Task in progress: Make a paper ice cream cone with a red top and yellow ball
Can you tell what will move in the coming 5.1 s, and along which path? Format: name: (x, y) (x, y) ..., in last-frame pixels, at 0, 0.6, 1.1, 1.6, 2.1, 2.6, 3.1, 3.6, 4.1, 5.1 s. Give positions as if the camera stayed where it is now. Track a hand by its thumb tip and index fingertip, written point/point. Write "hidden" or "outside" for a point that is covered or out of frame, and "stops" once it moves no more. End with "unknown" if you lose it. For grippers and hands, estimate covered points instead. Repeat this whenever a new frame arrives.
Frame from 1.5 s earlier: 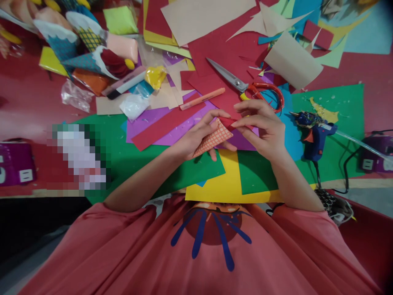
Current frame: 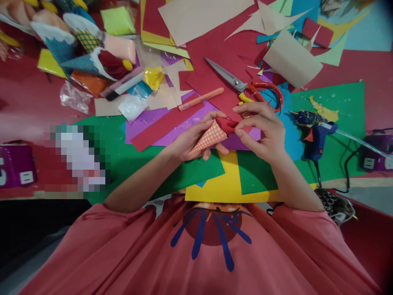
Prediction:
orange waffle-patterned paper cone: (210, 137) (210, 137) (210, 135) (213, 132) (211, 129) (210, 128) (211, 128) (193, 103) (189, 125) (189, 125)
folded red paper topping: (227, 125) (226, 126) (226, 122) (228, 125) (226, 125) (224, 127) (226, 125) (236, 117) (225, 131) (228, 129)
left hand: (216, 118)/(224, 116) (216, 120)/(224, 118) (214, 118)/(223, 110) (224, 142)/(225, 112) (221, 137)/(224, 115) (222, 137)/(223, 113) (217, 134)/(223, 115) (204, 115)/(197, 81) (220, 133)/(221, 133) (218, 130)/(214, 130)
right hand: (236, 130)/(233, 132) (235, 135)/(228, 136) (238, 130)/(235, 125) (240, 121)/(230, 114) (237, 125)/(228, 119) (236, 130)/(225, 125) (240, 122)/(231, 120) (247, 112)/(238, 112) (230, 127)/(223, 125) (243, 117)/(240, 114)

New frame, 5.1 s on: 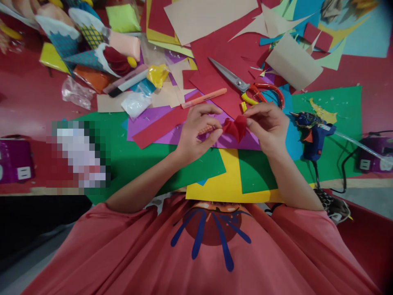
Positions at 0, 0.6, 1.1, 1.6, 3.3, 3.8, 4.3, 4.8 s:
folded red paper topping: (231, 128) (222, 131) (221, 135) (222, 130) (218, 130) (220, 129) (222, 128) (221, 125)
small folded red paper piece: (241, 125) (246, 140) (246, 140) (246, 140) hidden hidden hidden hidden
blue hot glue gun: (316, 133) (316, 133) (334, 130) (350, 128) (270, 139) (269, 141) (269, 143) (268, 146)
left hand: (221, 129)/(217, 128) (220, 116)/(225, 122) (227, 124)/(222, 133) (225, 118)/(218, 125) (223, 121)/(215, 122) (226, 121)/(217, 124) (225, 118)/(217, 124) (221, 118)/(215, 121)
right hand: (246, 117)/(243, 113) (276, 136)/(272, 128) unknown

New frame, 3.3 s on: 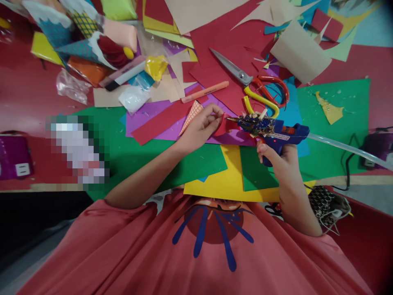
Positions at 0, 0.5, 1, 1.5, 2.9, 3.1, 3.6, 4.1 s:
folded red paper topping: (220, 125) (222, 125) (224, 123) (223, 120) (226, 133) (227, 131) (227, 133) (228, 134)
small folded red paper piece: hidden hidden hidden hidden (246, 130) (249, 126) (233, 133) hidden
blue hot glue gun: (275, 134) (274, 137) (274, 138) (272, 141) (323, 135) stops
left hand: (225, 116)/(217, 117) (228, 116)/(219, 119) (228, 113)/(218, 120) (223, 112)/(216, 116) (223, 129)/(221, 131) stops
right hand: (255, 144)/(260, 153) (256, 147)/(263, 158) (255, 150)/(262, 160) (256, 152)/(260, 158) (247, 128)/(246, 131) (249, 121)/(249, 126) (234, 129)/(238, 136) (234, 129)/(236, 137)

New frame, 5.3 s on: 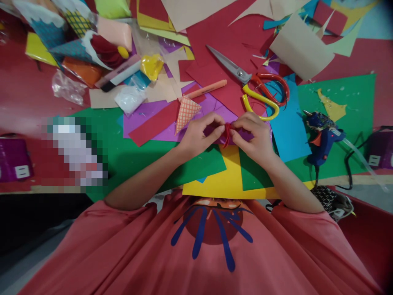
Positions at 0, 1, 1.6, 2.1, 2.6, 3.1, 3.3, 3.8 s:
orange waffle-patterned paper cone: (186, 113) (186, 113) (188, 108) (209, 114) (214, 118) (213, 117) (214, 121) (212, 121)
folded red paper topping: (226, 134) (227, 141) (237, 121) (245, 109) (227, 116) (224, 116) (222, 118) (221, 119)
left hand: (227, 127)/(223, 131) (231, 135)/(221, 137) (208, 114)/(191, 93) (218, 130)/(220, 88) (218, 131)/(225, 104) (217, 130)/(226, 101) (216, 131)/(229, 107) (215, 130)/(226, 108)
right hand: (229, 129)/(229, 134) (229, 137)/(225, 123) (241, 125)/(241, 126) (249, 115)/(248, 114) (235, 122)/(231, 121) (230, 122)/(226, 126) (232, 126)/(226, 127) (229, 126)/(223, 129)

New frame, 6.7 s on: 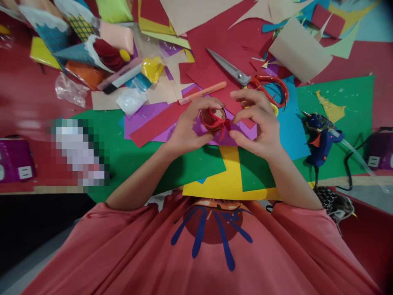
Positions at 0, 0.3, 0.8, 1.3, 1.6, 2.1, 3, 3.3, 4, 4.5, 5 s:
orange waffle-patterned paper cone: (211, 120) (213, 122) (214, 128) (215, 128) (216, 128) (210, 122) (211, 127) (212, 120) (210, 116) (213, 122) (216, 126)
folded red paper topping: (215, 121) (216, 123) (221, 125) (222, 125) (224, 124) (220, 113) (223, 118) (221, 109) (223, 114) (228, 113) (227, 119)
left hand: (220, 134)/(221, 110) (222, 134)/(224, 113) (222, 134)/(230, 115) (222, 135)/(230, 114) (223, 137)/(231, 113) (220, 134)/(224, 103) (228, 136)/(228, 110) (220, 127)/(225, 95) (221, 130)/(221, 102) (222, 135)/(219, 112) (231, 136)/(225, 127)
right hand: (230, 129)/(230, 123) (233, 121)/(230, 121) (231, 119)/(227, 120) (226, 117)/(226, 121) (226, 114)/(228, 117) (231, 125)/(224, 120) (220, 132)/(221, 134) (225, 125)/(225, 119) (237, 122)/(229, 111) (228, 127)/(224, 125) (227, 126)/(222, 130)

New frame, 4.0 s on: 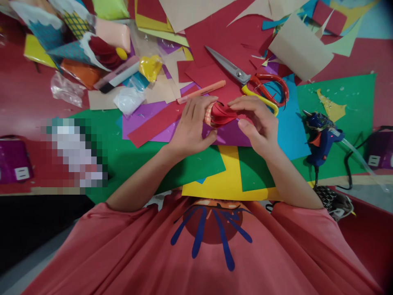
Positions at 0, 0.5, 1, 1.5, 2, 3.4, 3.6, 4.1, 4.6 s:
orange waffle-patterned paper cone: (209, 116) (212, 122) (215, 126) (215, 125) (217, 124) (218, 125) (218, 125) (219, 126) (215, 123)
folded red paper topping: (222, 114) (227, 113) (226, 118) (229, 116) (230, 119) (231, 117) (230, 117) (230, 117) (231, 113)
left hand: (220, 130)/(221, 102) (222, 135)/(219, 111) (230, 136)/(224, 127) (228, 134)/(223, 114) (221, 134)/(221, 112) (233, 130)/(227, 118) (234, 129)/(228, 121) (235, 129)/(223, 129) (230, 132)/(223, 116)
right hand: (237, 122)/(228, 110) (227, 127)/(224, 125) (226, 126)/(222, 130) (238, 122)/(230, 116) (231, 123)/(231, 127) (231, 121)/(228, 127) (230, 122)/(226, 128) (230, 126)/(229, 131) (225, 129)/(227, 128)

